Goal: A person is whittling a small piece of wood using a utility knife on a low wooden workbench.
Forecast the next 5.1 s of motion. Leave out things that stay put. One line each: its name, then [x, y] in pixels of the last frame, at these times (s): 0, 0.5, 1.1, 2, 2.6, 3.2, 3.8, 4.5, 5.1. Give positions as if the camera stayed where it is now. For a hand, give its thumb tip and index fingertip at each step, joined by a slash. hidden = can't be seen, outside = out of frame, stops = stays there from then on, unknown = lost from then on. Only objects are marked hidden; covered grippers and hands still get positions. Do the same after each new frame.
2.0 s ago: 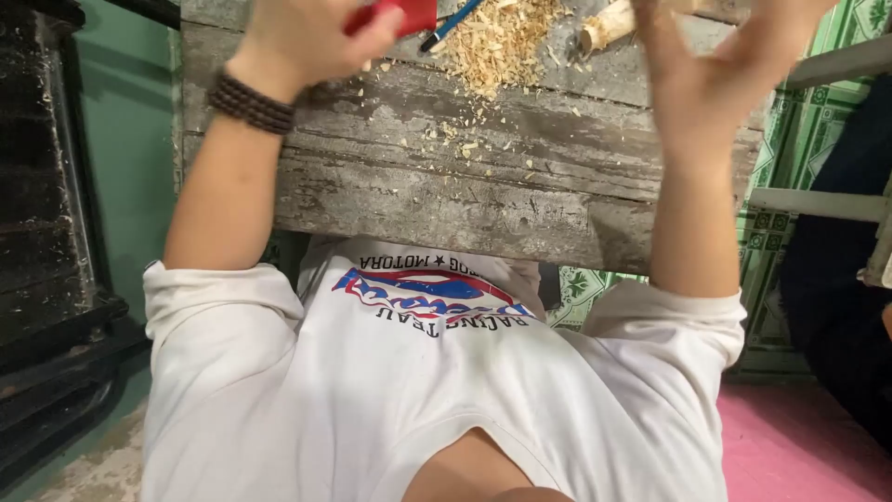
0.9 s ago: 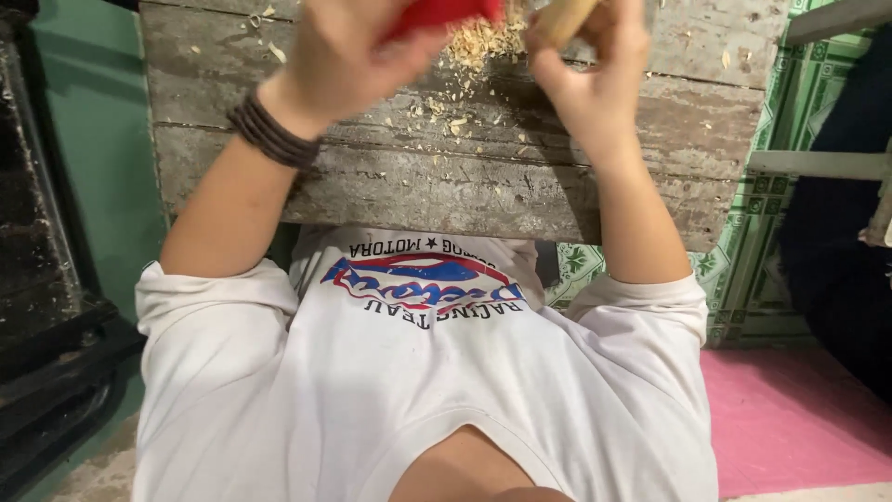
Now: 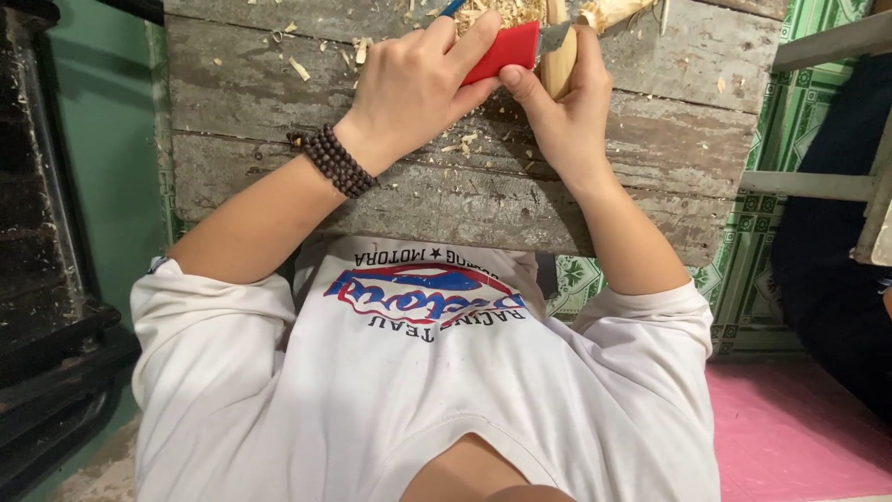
red utility knife: [505, 50] [485, 52] [499, 43] [499, 62] [499, 67] [497, 79] [492, 85] [494, 66] [498, 87]
small bottle-shaped wood carving: [559, 56] [549, 51] [555, 56] [554, 66] [558, 66] [557, 74] [551, 79] [560, 66] [550, 71]
left hand: [490, 67]/[489, 9] [482, 74]/[468, 27] [503, 64]/[479, 25] [495, 82]/[493, 62] [500, 87]/[493, 55] [500, 100]/[501, 72] [495, 103]/[488, 67] [499, 89]/[519, 29] [507, 98]/[506, 41]
right hand: [505, 67]/[534, 45] [506, 89]/[528, 27] [523, 59]/[533, 38] [507, 79]/[526, 64] [511, 71]/[536, 64] [510, 75]/[542, 69] [507, 89]/[535, 80] [515, 100]/[542, 68] [514, 85]/[534, 67]

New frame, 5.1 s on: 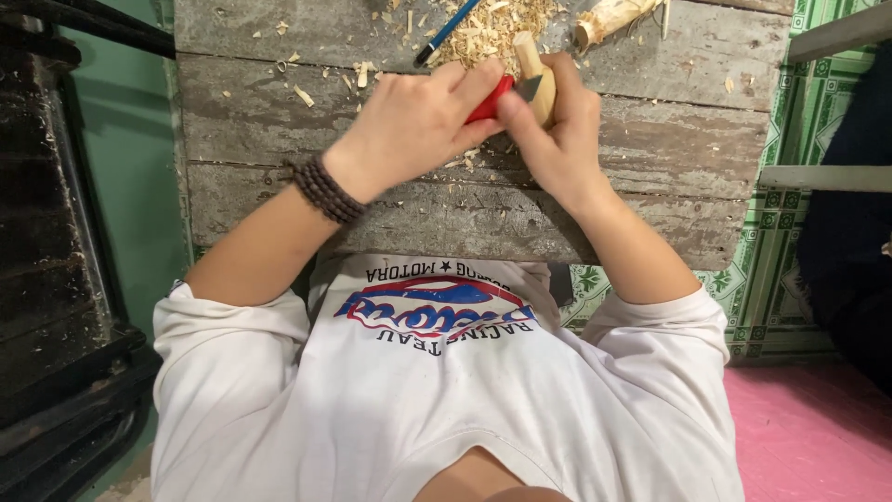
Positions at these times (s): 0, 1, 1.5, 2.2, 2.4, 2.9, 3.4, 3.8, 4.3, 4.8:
red utility knife: [488, 102] [489, 99] [473, 90] [482, 96] [478, 96] [478, 85] [474, 93] [478, 97] stops
left hand: [498, 112]/[492, 58] [497, 102]/[480, 50] [484, 107]/[488, 73] [488, 110]/[487, 53] [491, 111]/[476, 82] [481, 92]/[478, 72] [487, 106]/[475, 102] [489, 117]/[481, 115] [488, 115]/[477, 121] [490, 110]/[469, 84]
right hand: [503, 99]/[522, 81] [509, 87]/[522, 79] [494, 118]/[512, 70] [495, 119]/[517, 60] [508, 111]/[529, 78] [498, 118]/[518, 59] [479, 135]/[510, 86] [477, 127]/[513, 86] stops

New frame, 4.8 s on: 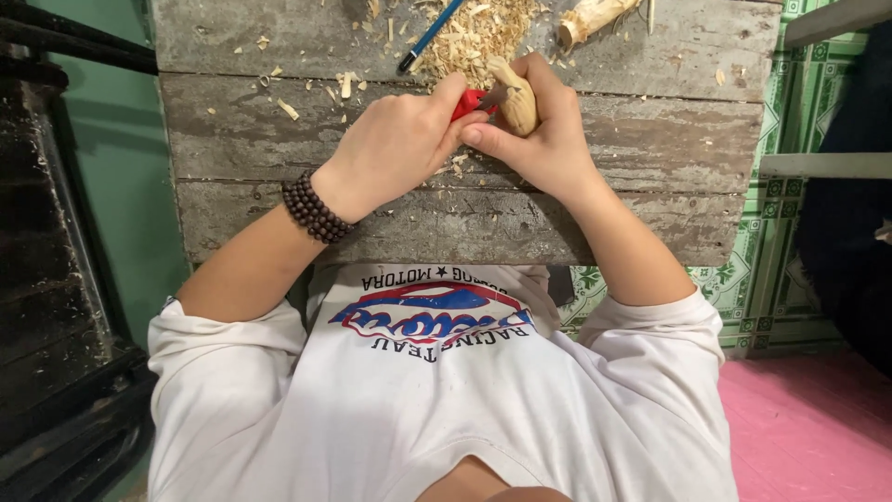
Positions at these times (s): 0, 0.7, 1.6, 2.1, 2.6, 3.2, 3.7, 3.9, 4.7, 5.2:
red utility knife: [466, 105] [458, 96] [471, 124] [471, 110] [445, 102] [452, 129] [461, 113] [454, 112] [456, 98] [459, 105]
left hand: [474, 117]/[452, 93] [454, 121]/[476, 83] [462, 139]/[453, 96] [454, 113]/[439, 81] [455, 118]/[440, 79] [452, 139]/[444, 104] [445, 122]/[440, 75] [453, 132]/[450, 98] [459, 109]/[445, 93] [465, 116]/[447, 103]
right hand: [464, 134]/[498, 90] [482, 143]/[505, 83] [461, 149]/[504, 81] [459, 132]/[497, 79] [467, 128]/[494, 80] [455, 161]/[486, 96] [458, 138]/[488, 84] [465, 145]/[486, 97] [471, 145]/[489, 92] [464, 138]/[490, 102]

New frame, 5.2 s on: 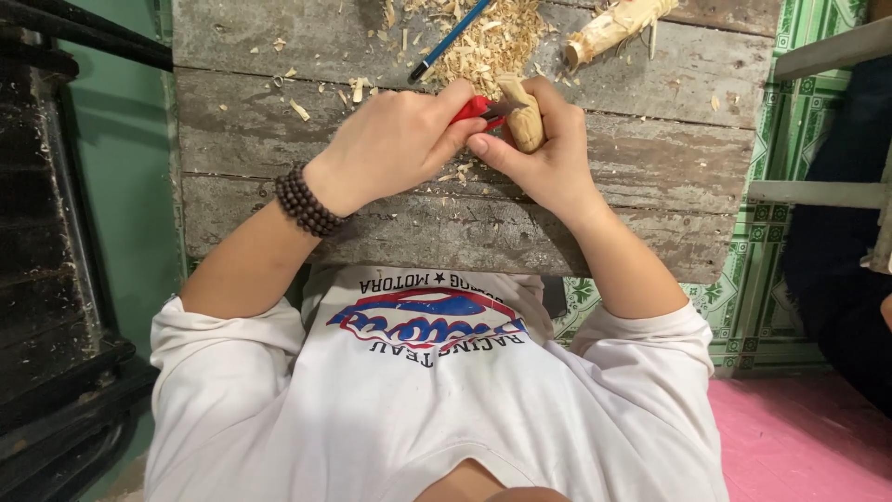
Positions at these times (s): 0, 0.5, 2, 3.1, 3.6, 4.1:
red utility knife: [471, 110] [472, 107] [477, 105] [456, 127] [466, 131] [465, 137]
left hand: [476, 121]/[459, 107] [465, 109]/[472, 77] [464, 119]/[470, 89] [475, 149]/[465, 157] [461, 153]/[458, 134] [474, 144]/[455, 131]
right hand: [474, 142]/[501, 109] [493, 147]/[503, 115] [482, 134]/[497, 94] [475, 160]/[493, 111] [480, 161]/[490, 125] [501, 161]/[508, 138]

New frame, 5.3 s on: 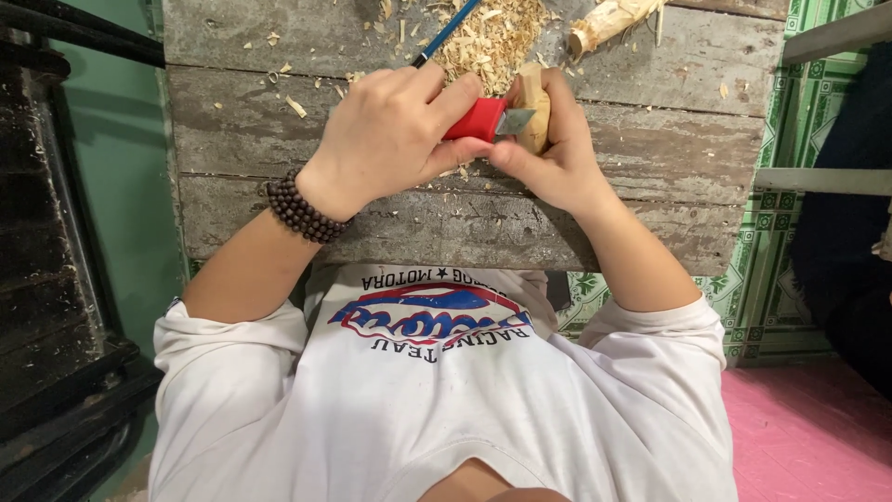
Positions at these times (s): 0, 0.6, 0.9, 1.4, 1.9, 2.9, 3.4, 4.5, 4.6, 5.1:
red utility knife: [475, 120] [464, 103] [462, 116] [469, 115] [471, 105] [478, 115] [475, 129] [476, 120] stops
left hand: [494, 137]/[469, 87] [474, 124]/[464, 112] [467, 103]/[456, 136] [470, 107]/[458, 138] [471, 108]/[462, 110] [457, 117]/[468, 83] [461, 119]/[476, 85] [463, 114]/[470, 75] [462, 114]/[470, 75] [451, 118]/[466, 81]
right hand: [493, 150]/[510, 101] [490, 149]/[503, 96] [480, 148]/[500, 96] [474, 150]/[500, 92] [467, 152]/[498, 92] [468, 152]/[497, 100] [465, 158]/[512, 83] [469, 149]/[513, 84] [470, 146]/[514, 82] [470, 137]/[517, 76]

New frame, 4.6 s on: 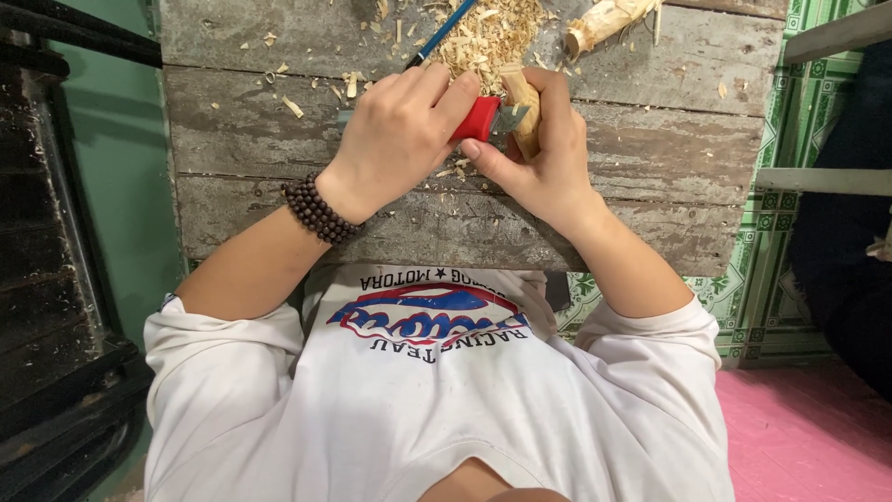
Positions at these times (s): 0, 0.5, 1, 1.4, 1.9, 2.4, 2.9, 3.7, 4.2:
red utility knife: [475, 120] [477, 116] [478, 113] [476, 122] [470, 109] [441, 96] [453, 98] [450, 115] [457, 128]
small bottle-shaped wood carving: [524, 112] [519, 105] [513, 96] [520, 117] [520, 106] [523, 108] [512, 114] [513, 126] [511, 131]
left hand: [461, 113]/[469, 75] [451, 117]/[465, 80] [449, 101]/[461, 75] [458, 105]/[472, 82] [451, 109]/[462, 74] [458, 107]/[457, 71] [484, 120]/[448, 81] [477, 130]/[441, 132] [479, 145]/[446, 155]
right hand: [469, 146]/[513, 81] [469, 136]/[517, 75] [472, 130]/[523, 72] [463, 157]/[507, 92] [465, 137]/[508, 77] [507, 113]/[492, 83] [480, 143]/[493, 69] [467, 158]/[499, 102] [463, 163]/[497, 108]

